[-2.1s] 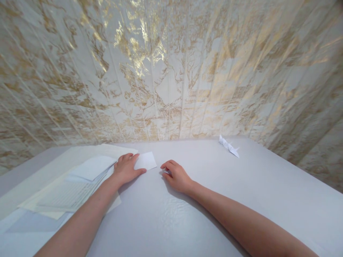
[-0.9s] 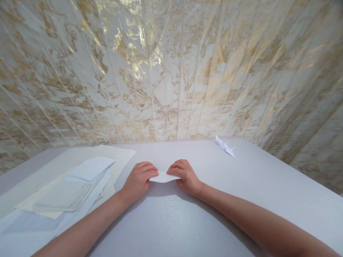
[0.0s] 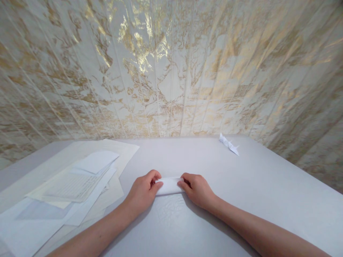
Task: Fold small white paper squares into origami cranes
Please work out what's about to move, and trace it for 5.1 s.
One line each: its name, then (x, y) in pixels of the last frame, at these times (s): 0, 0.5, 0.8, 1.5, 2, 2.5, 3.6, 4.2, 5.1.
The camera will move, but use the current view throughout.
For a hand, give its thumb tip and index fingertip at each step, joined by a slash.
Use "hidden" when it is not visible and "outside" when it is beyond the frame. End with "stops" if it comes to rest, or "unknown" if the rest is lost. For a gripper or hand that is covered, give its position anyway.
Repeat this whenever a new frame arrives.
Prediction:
small white paper square: (169, 186) (170, 184) (174, 181) (168, 191) (170, 185) (170, 175) (167, 187) stops
left hand: (160, 181)/(161, 182) (182, 239)/(175, 193) (173, 208)/(169, 177) (165, 186)/(164, 192) (163, 188)/(160, 188) (157, 183)/(157, 187) (155, 190)/(158, 182) (180, 246)/(175, 197) (180, 241)/(175, 195)
right hand: (180, 182)/(182, 188) (180, 180)/(181, 185) (183, 175)/(183, 183) (183, 180)/(180, 185) (186, 175)/(183, 178) (190, 179)/(184, 184) (178, 182)/(180, 187) (177, 181)/(178, 184) (176, 181)/(178, 183)

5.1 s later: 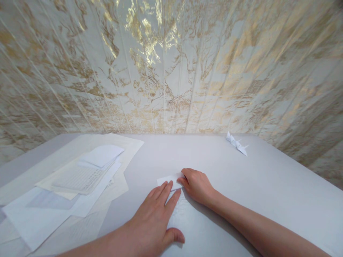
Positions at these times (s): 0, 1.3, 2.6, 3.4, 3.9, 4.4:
small white paper square: (171, 182) (172, 182) (173, 185) (172, 202) (175, 191) (172, 188)
left hand: (184, 239)/(180, 193) (172, 243)/(169, 196) (163, 191)/(169, 180) (169, 190)/(174, 193) (170, 200)/(171, 207) (168, 190)/(167, 180)
right hand: (181, 178)/(182, 180) (194, 192)/(186, 192) (188, 185)/(184, 170) (186, 198)/(178, 202) (182, 196)/(185, 205) (180, 188)/(183, 196)

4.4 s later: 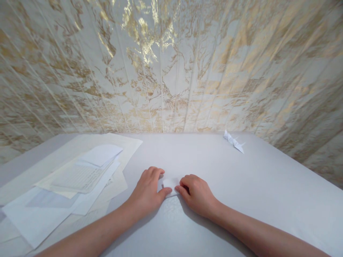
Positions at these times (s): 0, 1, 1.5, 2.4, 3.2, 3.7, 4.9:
small white paper square: (170, 186) (171, 191) (174, 190) (175, 194) (174, 185) (173, 189) (171, 171)
left hand: (167, 188)/(165, 177) (174, 183)/(173, 189) (173, 184)/(180, 186) (173, 187)/(173, 196) (170, 184)/(166, 189) (171, 185)/(168, 191) (177, 178)/(175, 172)
right hand: (178, 186)/(181, 193) (178, 187)/(180, 191) (178, 183)/(183, 186) (178, 185)/(179, 189) (178, 187)/(179, 191) (177, 188)/(183, 194) (176, 178)/(179, 182)

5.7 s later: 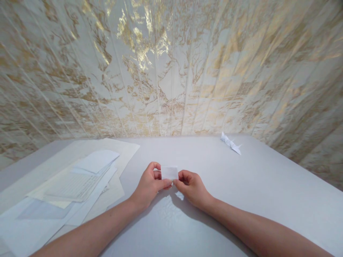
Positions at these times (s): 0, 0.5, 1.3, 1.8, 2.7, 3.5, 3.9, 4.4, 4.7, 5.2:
small white paper square: (169, 173) (170, 173) (170, 177) (172, 176) (174, 178) (174, 184) (170, 184) (169, 182) (169, 180) (172, 171)
left hand: (174, 181)/(161, 171) (171, 178)/(160, 170) (174, 188)/(170, 178) (173, 181)/(171, 176) (169, 175)/(169, 174) (175, 185)/(174, 179) (170, 178)/(166, 176) (166, 179)/(162, 166) (165, 178)/(161, 166) (164, 181)/(167, 174)
right hand: (174, 181)/(177, 185) (173, 179)/(180, 183) (173, 180)/(180, 184) (178, 172)/(180, 182) (180, 170)/(176, 176) (178, 174)/(179, 177) (173, 193)/(179, 180) (176, 189)/(173, 173) (180, 187)/(171, 172) (181, 180)/(175, 181)

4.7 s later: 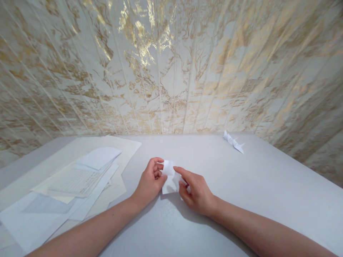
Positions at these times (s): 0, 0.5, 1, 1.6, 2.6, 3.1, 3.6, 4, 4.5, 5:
small white paper square: (170, 178) (174, 169) (172, 170) (170, 188) (164, 195) stops
left hand: (167, 176)/(163, 164) (166, 178)/(168, 172) (168, 182)/(171, 178) (159, 194)/(166, 198) (151, 198)/(153, 205) (158, 219)/(164, 199) outside/(171, 208) outside/(172, 207) outside/(173, 205) outside/(171, 205)
right hand: (182, 185)/(173, 170) (183, 178)/(176, 179) (182, 180)/(175, 179) (185, 193)/(177, 198) (175, 196)/(179, 198) (176, 193)/(173, 191) (176, 193)/(174, 197) (177, 192)/(174, 197) (175, 192)/(174, 198) (177, 199)/(176, 188)

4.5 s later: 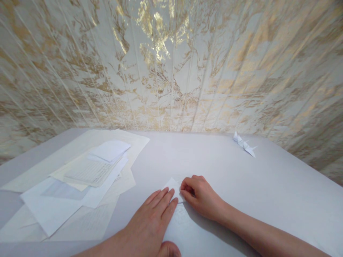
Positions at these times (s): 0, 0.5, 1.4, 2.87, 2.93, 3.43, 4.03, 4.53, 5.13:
small white paper square: (174, 191) (173, 190) (172, 192) (175, 193) (176, 193) (175, 199) stops
left hand: outside/(180, 202) outside/(178, 202) outside/(165, 205) (160, 222)/(174, 212) (158, 223)/(176, 212) (161, 211)/(172, 207) (160, 209)/(164, 216) (158, 198)/(163, 196) (175, 249)/(180, 206)
right hand: (183, 190)/(181, 195) (184, 196)/(183, 186) (184, 222)/(177, 207) (195, 210)/(180, 206) (195, 209)/(180, 206) (191, 212)/(184, 214) (192, 208)/(188, 213) (191, 201)/(183, 197) (189, 204)/(180, 205)

